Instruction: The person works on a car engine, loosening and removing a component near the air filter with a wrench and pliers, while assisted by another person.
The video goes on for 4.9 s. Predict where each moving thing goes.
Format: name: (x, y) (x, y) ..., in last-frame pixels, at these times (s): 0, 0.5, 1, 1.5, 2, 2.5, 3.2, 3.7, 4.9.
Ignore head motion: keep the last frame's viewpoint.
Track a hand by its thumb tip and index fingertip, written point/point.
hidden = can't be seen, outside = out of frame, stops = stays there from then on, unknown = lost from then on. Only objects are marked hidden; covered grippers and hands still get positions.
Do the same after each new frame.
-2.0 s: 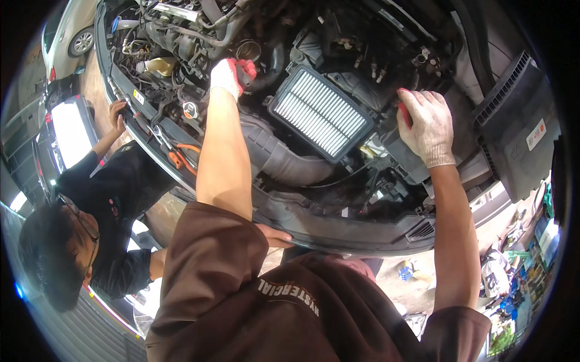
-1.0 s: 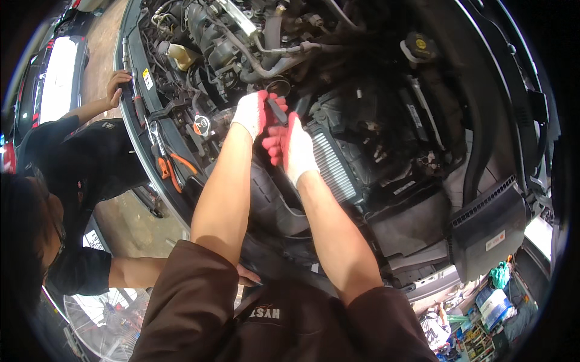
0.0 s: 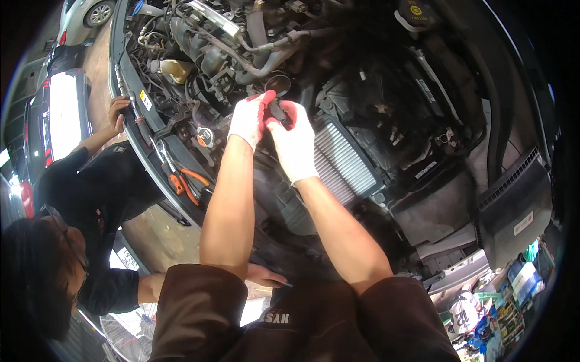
black-handled socket driver: (276, 110) (276, 106) (276, 110) (276, 109) (278, 109) (287, 120) (369, 213) (427, 254) (289, 80)
left hand: (265, 93)/(271, 97) (265, 97)/(274, 96) (265, 92)/(274, 97) (266, 95)/(275, 98) (247, 92)/(246, 92) (256, 89)/(254, 89) (256, 86)/(252, 95) (394, 135)/(384, 132) (289, 146)/(282, 142)
right hand: (274, 113)/(286, 106) (274, 117)/(283, 109) (273, 117)/(282, 108) (270, 119)/(274, 114) (275, 123)/(285, 109) (288, 135)/(297, 120) (379, 236)/(387, 210) (447, 273)/(442, 252) (295, 86)/(291, 87)

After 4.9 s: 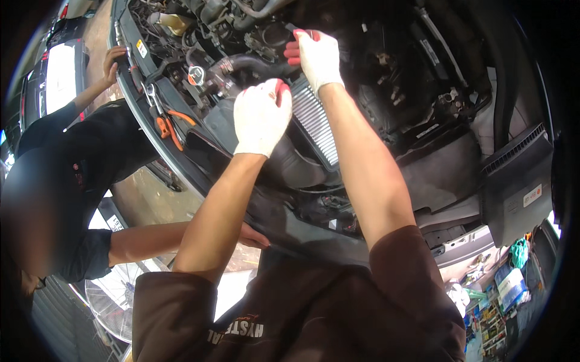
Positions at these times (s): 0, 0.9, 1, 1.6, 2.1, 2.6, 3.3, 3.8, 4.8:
black-handled socket driver: (292, 29) hidden hidden hidden (300, 32) (298, 31) (301, 29) stops
left hand: (286, 89)/(280, 86) (282, 81)/(277, 79) (282, 81)/(277, 82) (275, 31)/(295, 28) (286, 27)/(305, 27) (292, 28)/(301, 23) (291, 22)/(306, 24) (292, 27)/(307, 28) (293, 23)/(309, 28)
right hand: (298, 33)/(294, 37) (291, 21)/(293, 23) (299, 18)/(292, 27) (285, 30)/(295, 11) (309, 27)/(303, 47) (297, 32)/(305, 37) (299, 32)/(301, 43) (302, 31)/(306, 38) (304, 29)/(306, 41)

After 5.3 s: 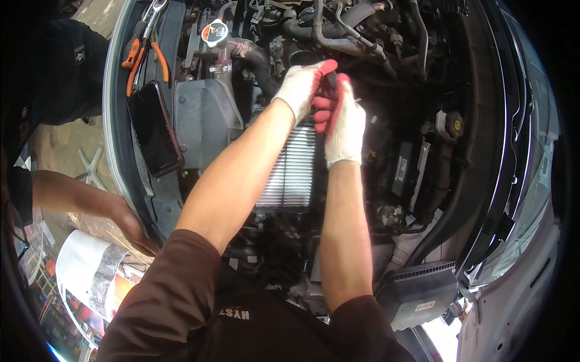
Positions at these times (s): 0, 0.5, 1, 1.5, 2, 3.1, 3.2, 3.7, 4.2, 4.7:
black-handled socket driver: (331, 80) (327, 81) (326, 77) (337, 80) (331, 84) (318, 97) (317, 97) (327, 140) (301, 214) (271, 230)
left hand: (323, 65)/(329, 68) (323, 60)/(331, 71) (332, 64)/(331, 67) (333, 58)/(333, 65) (329, 57)/(332, 66) (323, 86)/(321, 90) (321, 86)/(320, 91) (324, 157)/(321, 163) (300, 226)/(292, 230) (272, 241)/(271, 239)
right hand: (337, 80)/(324, 91) (337, 80)/(320, 92) (333, 81)/(326, 90) (331, 85)/(334, 86) (341, 84)/(334, 87) (321, 121)/(322, 113) (320, 121)/(320, 114) (354, 116)/(344, 111) (365, 165)/(361, 164) (370, 179)/(359, 176)

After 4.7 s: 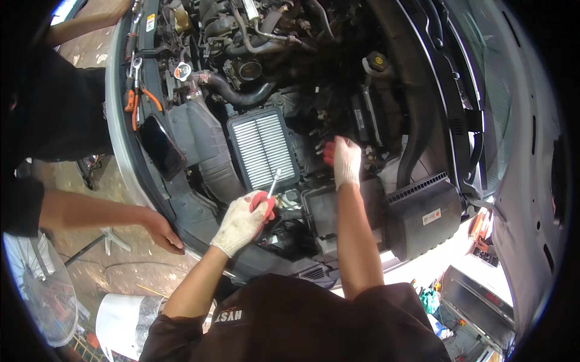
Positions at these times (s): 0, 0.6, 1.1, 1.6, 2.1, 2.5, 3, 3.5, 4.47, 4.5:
black-handled socket driver: (268, 196) (275, 284) (259, 296) (268, 251) hidden hidden hidden hidden hidden hidden
left hand: (272, 203)/(272, 206) (270, 300)/(275, 274) (252, 316)/(257, 294) (247, 258)/(248, 253) (254, 91)/(249, 100) (258, 95)/(250, 100) (254, 93)/(246, 96) (255, 83)/(255, 89) (252, 86)/(256, 94) (249, 87)/(256, 93)
right hand: (339, 137)/(332, 140) (305, 261)/(291, 256) (297, 281)/(287, 275) (319, 254)/(314, 242) (326, 199)/(342, 178) (324, 202)/(338, 183) stops

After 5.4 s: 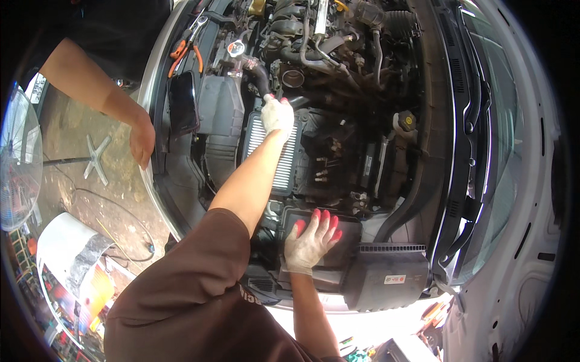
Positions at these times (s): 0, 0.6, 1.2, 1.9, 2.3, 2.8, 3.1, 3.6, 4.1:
left hand: (279, 94)/(281, 103) (282, 93)/(289, 104) (268, 89)/(277, 97) (272, 91)/(282, 101) (276, 89)/(283, 101) (279, 92)/(277, 101) (280, 92)/(283, 104) (278, 89)/(284, 102) (275, 90)/(285, 101)

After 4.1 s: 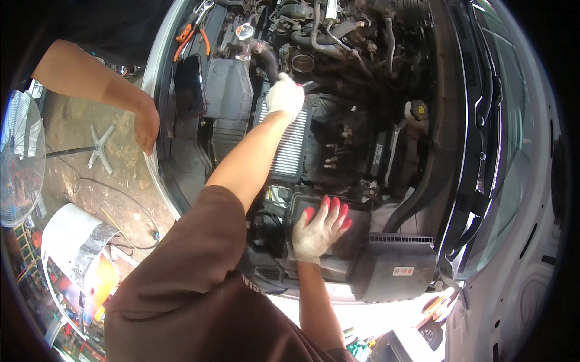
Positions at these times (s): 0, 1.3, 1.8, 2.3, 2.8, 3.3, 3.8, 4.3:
black-handled socket driver: hidden (287, 79) (291, 81) (290, 84) (289, 87) (292, 131) (278, 140) hidden
left hand: (288, 77)/(298, 88) (283, 75)/(294, 86) (284, 79)/(297, 85) (289, 83)/(296, 93) (289, 89)/(295, 102) (294, 144)/(283, 145) (276, 168)/(267, 160) (217, 198)/(225, 188)
right hand: (307, 211)/(328, 198) (306, 211)/(327, 197) (309, 211)/(329, 198) (309, 212)/(329, 198) (309, 211)/(329, 198) (314, 210)/(333, 198) (313, 129)/(314, 125) (315, 84)/(298, 74)

